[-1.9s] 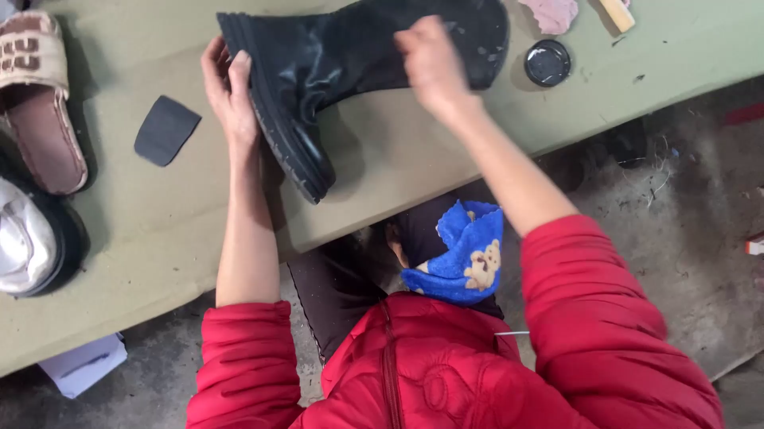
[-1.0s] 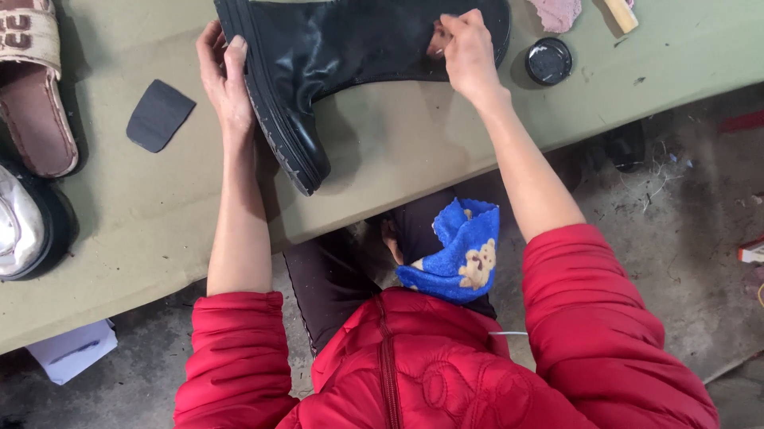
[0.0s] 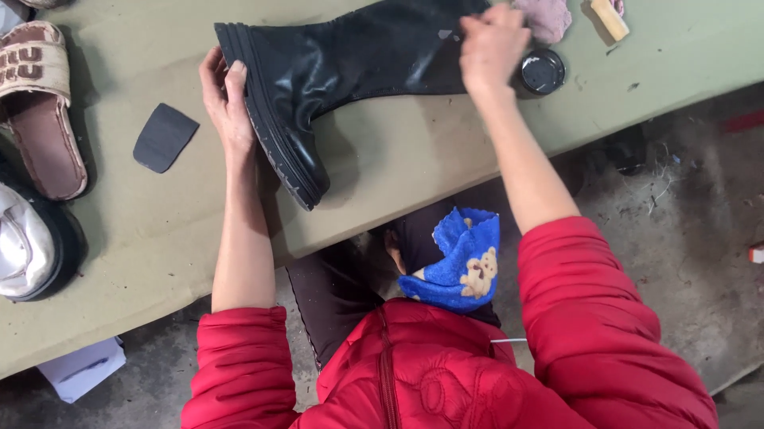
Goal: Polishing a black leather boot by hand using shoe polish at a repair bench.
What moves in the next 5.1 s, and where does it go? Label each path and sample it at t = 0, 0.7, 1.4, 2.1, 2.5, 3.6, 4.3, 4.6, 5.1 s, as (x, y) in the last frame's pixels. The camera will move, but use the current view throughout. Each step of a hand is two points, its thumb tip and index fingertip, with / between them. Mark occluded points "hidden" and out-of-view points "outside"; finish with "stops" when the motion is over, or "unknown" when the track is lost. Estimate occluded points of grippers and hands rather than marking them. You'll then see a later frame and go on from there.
tall black leather boot: (340, 62) (341, 59) (325, 68) (317, 68) (312, 64) (328, 64) (335, 66) (342, 60) (338, 66)
small brown polishing sponge: hidden (417, 3) (329, 27) (321, 26) (324, 57) hidden hidden hidden hidden
right hand: (465, 18)/(467, 31) (428, 2)/(418, 4) (345, 39)/(337, 30) (338, 36)/(322, 20) (329, 65)/(314, 54) (377, 57)/(369, 52) (359, 51)/(348, 46) (443, 17)/(444, 27) (350, 33)/(343, 34)

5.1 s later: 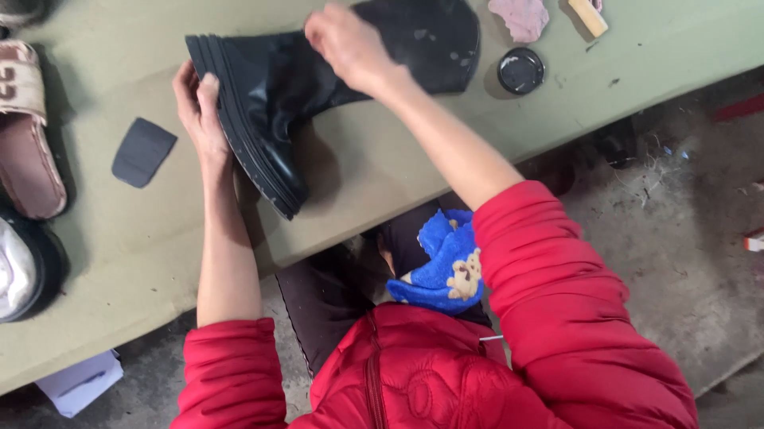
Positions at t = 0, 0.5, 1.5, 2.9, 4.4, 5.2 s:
tall black leather boot: (310, 74) (319, 71) (293, 76) (306, 68) (340, 72) (316, 76)
small brown polishing sponge: hidden hidden hidden (356, 34) (250, 73) (275, 131)
left hand: (207, 77)/(196, 57) (211, 81)/(198, 60) (206, 84)/(189, 64) (199, 79)/(186, 60) (206, 88)/(194, 72) (202, 88)/(202, 81)

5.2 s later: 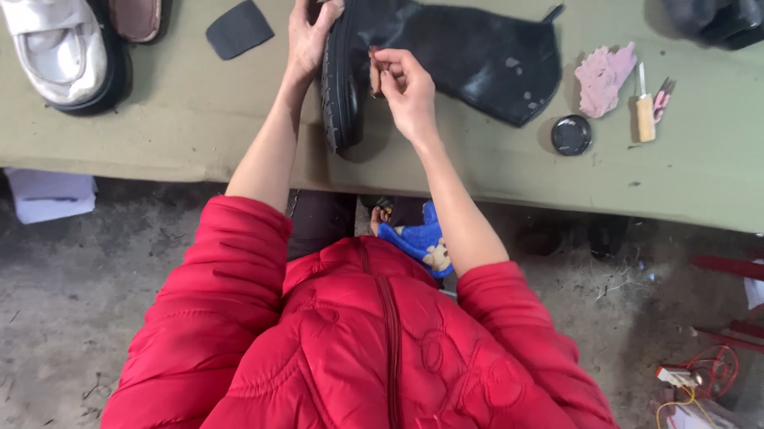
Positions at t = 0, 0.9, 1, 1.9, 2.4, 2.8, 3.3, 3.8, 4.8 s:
tall black leather boot: (427, 45) (422, 45) (420, 46) (431, 49) (424, 43) (460, 54) (431, 41) (423, 41) (422, 33)
small brown polishing sponge: (374, 72) (348, 96) (359, 111) (585, 130) (577, 133) (397, 11) outside (524, 31) hidden
left hand: (334, 1)/outside (335, 0)/(331, 0) (336, 1)/outside outside outside outside (339, 4)/outside outside outside
right hand: (382, 66)/(375, 54) (358, 100)/(354, 83) (366, 118)/(364, 100) (591, 133)/(590, 117) (590, 134)/(585, 121) (410, 21)/(403, 2) outside (527, 31)/(536, 16) (473, 38)/(470, 23)

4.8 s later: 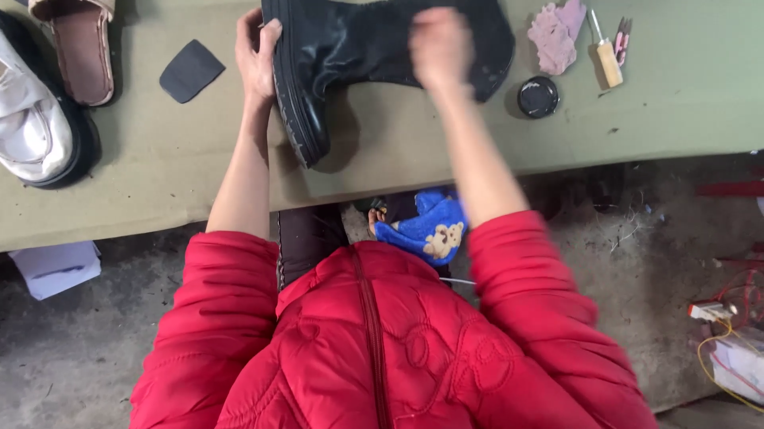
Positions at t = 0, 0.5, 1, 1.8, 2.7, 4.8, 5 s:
tall black leather boot: (370, 43) (375, 51) (370, 43) (377, 46) (378, 53) outside (373, 50)
left hand: (272, 25)/(268, 11) (283, 31)/(276, 18) (279, 29)/(273, 18) (280, 30)/(276, 18) (280, 27)/(279, 26) (282, 25)/outside (292, 86)/(317, 86)
right hand: (423, 35)/(416, 21) (462, 57)/(457, 42) (387, 74)/(381, 60) (474, 93)/(472, 79) (552, 93)/(546, 85) unknown

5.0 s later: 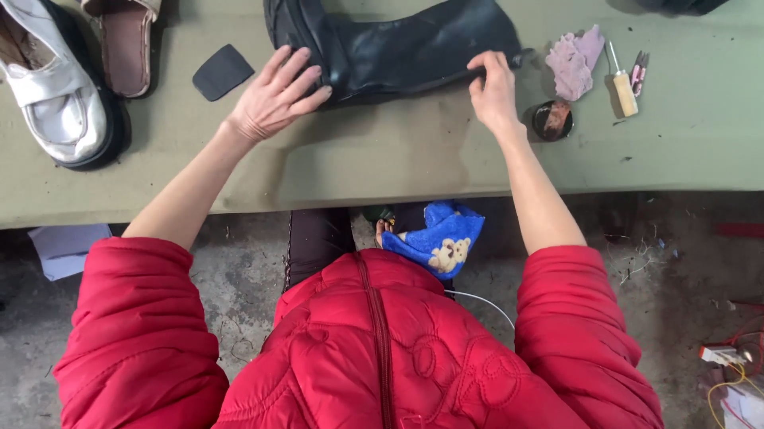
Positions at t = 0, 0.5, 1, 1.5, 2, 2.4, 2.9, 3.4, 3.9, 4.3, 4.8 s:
tall black leather boot: (388, 57) (384, 60) (385, 60) (388, 58) (394, 59) (386, 57) (384, 58) (382, 59) (401, 56) (381, 41) (380, 61)
small brown polishing sponge: (556, 118) (556, 118) (556, 118) (556, 118) (558, 112) (515, 59) (558, 115) (425, 54) (340, 53) (360, 66) (380, 60)
left hand: (308, 85)/(331, 86) (318, 122)/(328, 90) (331, 119)/(331, 92) (333, 114)/(320, 65) (331, 110)/(304, 66) (332, 110)/(306, 69) (331, 111)/(304, 70) (334, 106)/(305, 72) (330, 102)/(301, 71) (332, 103)/(306, 72) (334, 104)/(308, 73)
right hand: (486, 79)/(472, 65) (479, 87)/(468, 73) (414, 198)/(380, 192) (424, 118)/(411, 108) (549, 115)/(564, 110) (524, 60)/(525, 57) (563, 112)/(565, 110) (430, 56)/(433, 51) (348, 63)/(343, 61) (367, 67)/(364, 65) (459, 76)/(451, 65)

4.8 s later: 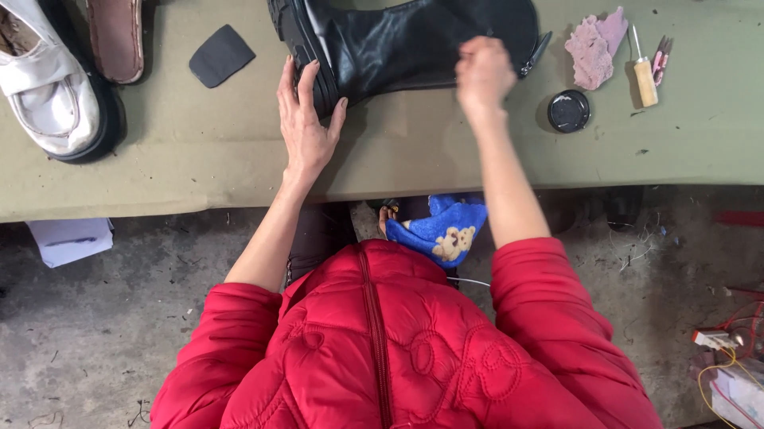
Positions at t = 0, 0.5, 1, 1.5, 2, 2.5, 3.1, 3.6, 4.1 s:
tall black leather boot: (392, 50) (394, 48) (395, 49) (394, 48) (399, 48) (400, 44) (396, 47) (387, 48) (364, 52)
small brown polishing sponge: (390, 49) (409, 43) (456, 19) (542, 14) outside outside outside (403, 9) hidden
right hand: (472, 64)/(463, 52) (415, 52)/(407, 45) (474, 25)/(462, 17) (546, 15)/(540, 12) (475, 12)/(464, 4) outside outside (408, 12)/(405, 9) (377, 33)/(371, 20)

